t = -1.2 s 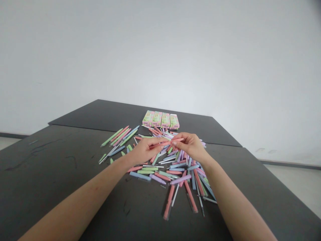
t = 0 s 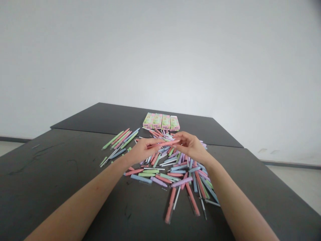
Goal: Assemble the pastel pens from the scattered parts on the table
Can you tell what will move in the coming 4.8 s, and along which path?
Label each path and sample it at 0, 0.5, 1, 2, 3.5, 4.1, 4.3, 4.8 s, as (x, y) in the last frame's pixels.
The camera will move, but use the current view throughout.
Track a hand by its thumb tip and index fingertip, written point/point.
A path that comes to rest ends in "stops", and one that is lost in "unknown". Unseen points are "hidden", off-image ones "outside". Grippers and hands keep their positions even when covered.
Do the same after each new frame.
short green pen cap: (104, 161) (104, 161) (104, 161) (104, 161) hidden (96, 159) (82, 160) (82, 160)
left hand: (160, 148)/(165, 143) (160, 148)/(164, 143) (159, 148)/(163, 143) (159, 148)/(164, 144) (131, 139)/(129, 135) (131, 139)/(131, 135) (138, 141)/(141, 140) (140, 139)/(144, 139)
right hand: (174, 146)/(172, 140) (173, 142)/(173, 147) (174, 140)/(175, 150) (172, 145)/(170, 144) (172, 143)/(170, 143) (173, 143)/(170, 143) (173, 142)/(171, 143) (174, 146)/(170, 146)

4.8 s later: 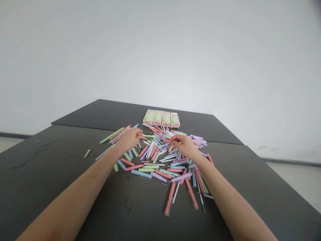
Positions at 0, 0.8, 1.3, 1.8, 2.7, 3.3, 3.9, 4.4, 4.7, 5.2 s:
blue pen barrel: hidden hidden (167, 140) (160, 138) (150, 134) (148, 138) hidden hidden hidden hidden
left hand: (139, 136)/(144, 135) (141, 137)/(145, 136) (158, 135)/(161, 132) (158, 134)/(161, 132) (148, 128)/(150, 126) (149, 132)/(154, 129) (157, 133)/(161, 133) (150, 130)/(148, 137) (148, 138)/(145, 143) (148, 142)/(148, 142)
right hand: (174, 142)/(169, 142) (165, 148)/(162, 148) (168, 143)/(166, 143) (173, 139)/(169, 139) (168, 146)/(165, 145) (165, 139)/(164, 140) (163, 142)/(162, 139) (168, 140)/(166, 141) (162, 146)/(161, 147) (164, 144)/(164, 146)

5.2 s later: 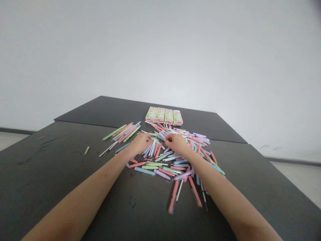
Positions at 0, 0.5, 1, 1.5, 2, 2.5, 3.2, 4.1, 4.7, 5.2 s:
blue pen barrel: (163, 137) (166, 134) (158, 130) (149, 126) (149, 126) (149, 127) (151, 128) (150, 128) (151, 136) (151, 138)
left hand: (151, 140)/(152, 140) (152, 140)/(154, 142) (160, 128)/(162, 129) (152, 122)/(153, 125) (152, 123)/(153, 126) (151, 123)/(153, 127) (153, 125)/(155, 129) (158, 133)/(157, 135) (153, 141)/(152, 144) (152, 142)/(153, 143)
right hand: (167, 141)/(168, 144) (169, 142)/(167, 141) (163, 136)/(161, 135) (164, 139)/(163, 140) (159, 138)/(158, 139) (160, 140)/(159, 140) (161, 132)/(161, 135) (178, 131)/(178, 129) (168, 144)/(165, 144) (167, 144)/(168, 146)

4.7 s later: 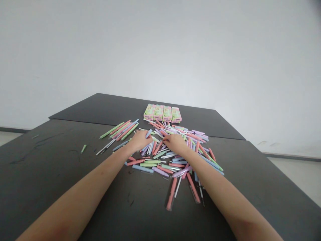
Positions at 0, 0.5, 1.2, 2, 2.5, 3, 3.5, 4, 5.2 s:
blue pen barrel: (148, 134) (149, 135) (150, 131) (152, 131) (150, 128) (149, 127) (146, 125) stops
small pale pen tip piece: hidden hidden hidden (165, 129) (167, 129) (169, 130) (171, 130) (164, 130) (165, 129)
left hand: (151, 139)/(150, 142) (150, 140)/(151, 141) (156, 134)/(156, 136) (164, 134)/(163, 132) (165, 132)/(163, 132) (167, 132)/(166, 130) (163, 128)/(162, 127) (162, 126)/(160, 125) (164, 129)/(163, 127)
right hand: (166, 141)/(163, 141) (165, 142)/(166, 143) (165, 133)/(172, 138) (166, 131)/(169, 137) (167, 140)/(168, 143) (173, 130)/(171, 128) (173, 127)/(170, 125) (167, 133)/(168, 129) (169, 132)/(170, 129)

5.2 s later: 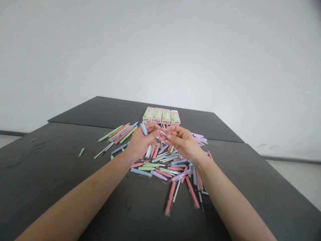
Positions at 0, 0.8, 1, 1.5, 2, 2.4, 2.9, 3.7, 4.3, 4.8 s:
blue pen barrel: (144, 129) (145, 130) (146, 130) (161, 138) (162, 136) (163, 136) (163, 136) (163, 137) (162, 135) (158, 132)
small pale pen tip piece: (162, 133) (163, 134) (164, 134) (175, 128) (172, 131) hidden hidden hidden hidden hidden
left hand: (162, 132)/(160, 131) (162, 134)/(161, 131) (162, 135)/(161, 132) (163, 134)/(168, 141) (163, 137)/(163, 143) (163, 138)/(165, 136) (162, 138)/(162, 137) (162, 138)/(162, 137) (161, 136)/(162, 134) (157, 132)/(159, 131)
right hand: (166, 135)/(167, 133) (165, 135)/(165, 134) (165, 135)/(164, 133) (174, 129)/(172, 128) (173, 132)/(171, 132) (168, 133)/(168, 135) (165, 136)/(165, 136) (165, 137)/(162, 137) (168, 133)/(166, 132) (158, 141)/(157, 142)

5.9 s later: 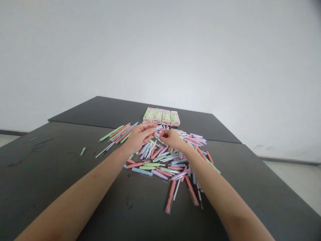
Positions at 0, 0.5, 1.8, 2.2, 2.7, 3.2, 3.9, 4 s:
blue pen barrel: (157, 129) (159, 130) (161, 133) stops
white pen refill: (161, 139) (172, 134) (172, 141) (171, 140) (170, 141) (178, 126) stops
left hand: (157, 130)/(158, 127) (157, 131)/(159, 129) (159, 135)/(162, 132) stops
right hand: (162, 139)/(162, 140) (172, 130)/(171, 124) (176, 127)/(175, 128) (176, 128)/(175, 128) (175, 128)/(174, 128) (189, 121)/(189, 120) stops

